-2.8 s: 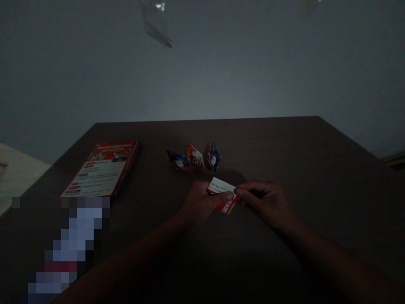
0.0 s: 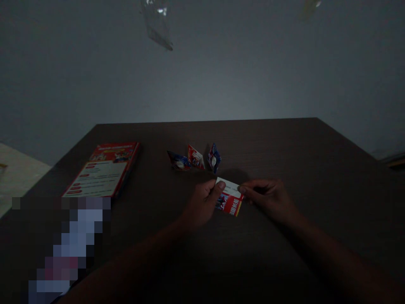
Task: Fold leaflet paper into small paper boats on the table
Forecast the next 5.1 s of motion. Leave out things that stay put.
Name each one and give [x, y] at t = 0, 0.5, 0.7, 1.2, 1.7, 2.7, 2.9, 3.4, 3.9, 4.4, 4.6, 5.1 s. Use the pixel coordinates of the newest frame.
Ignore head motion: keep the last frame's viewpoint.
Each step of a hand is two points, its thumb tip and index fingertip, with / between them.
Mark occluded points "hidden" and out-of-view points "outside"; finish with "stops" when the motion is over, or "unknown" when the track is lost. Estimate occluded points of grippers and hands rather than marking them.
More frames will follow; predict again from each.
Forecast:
red and white folded leaflet: [228, 197] [229, 197] [227, 196] [228, 197] [228, 194] [227, 197] [227, 197] [227, 199] [232, 196] [229, 197] [227, 200] [224, 204]
left hand: [226, 184]/[228, 193] [223, 182]/[228, 192] [222, 180]/[223, 187] [221, 178]/[221, 185] [226, 184]/[226, 189] [233, 196]/[226, 203] [221, 186]/[218, 204] [234, 196]/[234, 196] [232, 196]/[229, 202] [222, 178]/[219, 189] [221, 177]/[218, 193] [218, 171]/[216, 196]

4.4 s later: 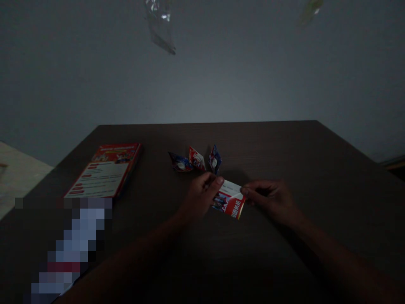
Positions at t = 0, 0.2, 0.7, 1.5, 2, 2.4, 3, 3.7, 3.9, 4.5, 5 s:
red and white folded leaflet: [229, 198] [228, 201] [225, 205] [233, 192] [230, 190] [227, 194] [230, 200] [229, 200] [231, 202] [231, 198] [232, 194]
left hand: [223, 179]/[220, 190] [222, 178]/[219, 194] [219, 172]/[216, 197] [230, 204]/[236, 195] [229, 193]/[230, 192] [236, 192]/[234, 190] [231, 184]/[233, 193] [227, 183]/[228, 187] [226, 183]/[228, 188] [223, 180]/[219, 192] [222, 181]/[221, 192]

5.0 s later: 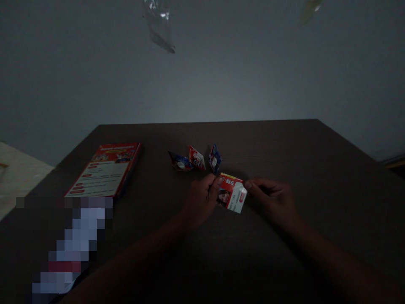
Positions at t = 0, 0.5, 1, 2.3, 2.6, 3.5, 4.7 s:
left hand: [221, 180]/[221, 191] [221, 178]/[223, 187] [222, 179]/[222, 192] [224, 184]/[220, 183] [228, 209]/[233, 195] [224, 206]/[226, 202] [217, 199]/[214, 194]
right hand: [245, 184]/[242, 190] [246, 182]/[242, 186] [248, 180]/[244, 184] [241, 186]/[240, 181] [241, 185]/[240, 183] [240, 193]/[238, 192] [237, 201]/[232, 199]

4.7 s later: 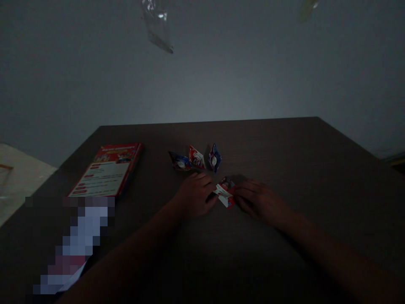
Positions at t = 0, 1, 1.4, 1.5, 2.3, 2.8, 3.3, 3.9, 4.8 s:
red and white folded leaflet: [225, 192] [226, 192] [222, 193] [222, 194] [222, 194] [222, 195] [224, 199] stops
left hand: [218, 198]/[215, 193] [215, 194]/[213, 193] [212, 197]/[209, 196] [211, 198]/[208, 196] [210, 194]/[209, 195] [211, 192]/[208, 193] [214, 194]/[210, 194] [214, 197]/[211, 195] [223, 197]/[212, 193]
right hand: [237, 199]/[232, 197] [240, 194]/[236, 194] [237, 196]/[233, 198] [236, 197]/[231, 198] [235, 194]/[233, 194] stops

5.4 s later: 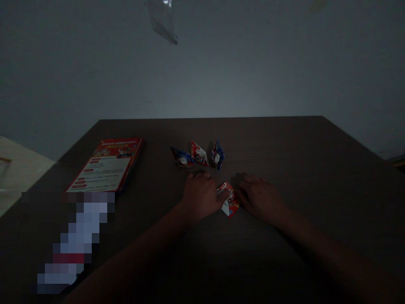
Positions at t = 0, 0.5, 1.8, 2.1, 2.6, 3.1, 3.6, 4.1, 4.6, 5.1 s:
red and white folded leaflet: [227, 198] [228, 199] [227, 199] [227, 199] [227, 198] [228, 198] [228, 197] [228, 197] [228, 196] [232, 183]
left hand: [230, 192]/[212, 191] [229, 193]/[213, 191] [222, 194]/[210, 196] [218, 195]/[208, 197] [212, 196]/[204, 198] [211, 196]/[205, 196] [212, 196]/[217, 194] [216, 196]/[219, 192] [237, 212]/[227, 187] [225, 190]/[224, 189]
right hand: [238, 191]/[241, 195] [237, 192]/[241, 194] [234, 193]/[244, 199] [238, 194]/[247, 199] [243, 195]/[249, 198] [246, 195]/[248, 197] [245, 194]/[245, 196] [241, 193]/[239, 194] [234, 190]/[236, 187] [240, 187]/[240, 175]

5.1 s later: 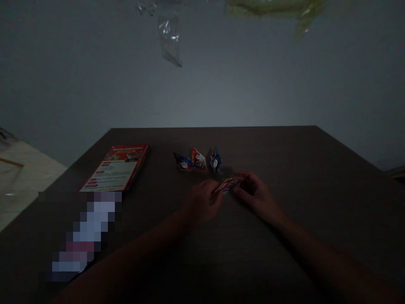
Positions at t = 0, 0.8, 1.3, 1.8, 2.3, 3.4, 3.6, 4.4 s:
red and white folded leaflet: [227, 185] [229, 200] [226, 197] stops
left hand: [220, 191]/[220, 191] [222, 207]/[225, 202] [221, 207]/[223, 202] [213, 204]/[211, 206] [216, 201]/[212, 203] [216, 201]/[212, 201] [216, 201]/[212, 201] [224, 201]/[211, 199]
right hand: [234, 188]/[235, 178] [238, 194]/[233, 187] [236, 206]/[230, 203] [238, 203]/[232, 205] [233, 198]/[234, 202] [232, 195]/[234, 198] stops

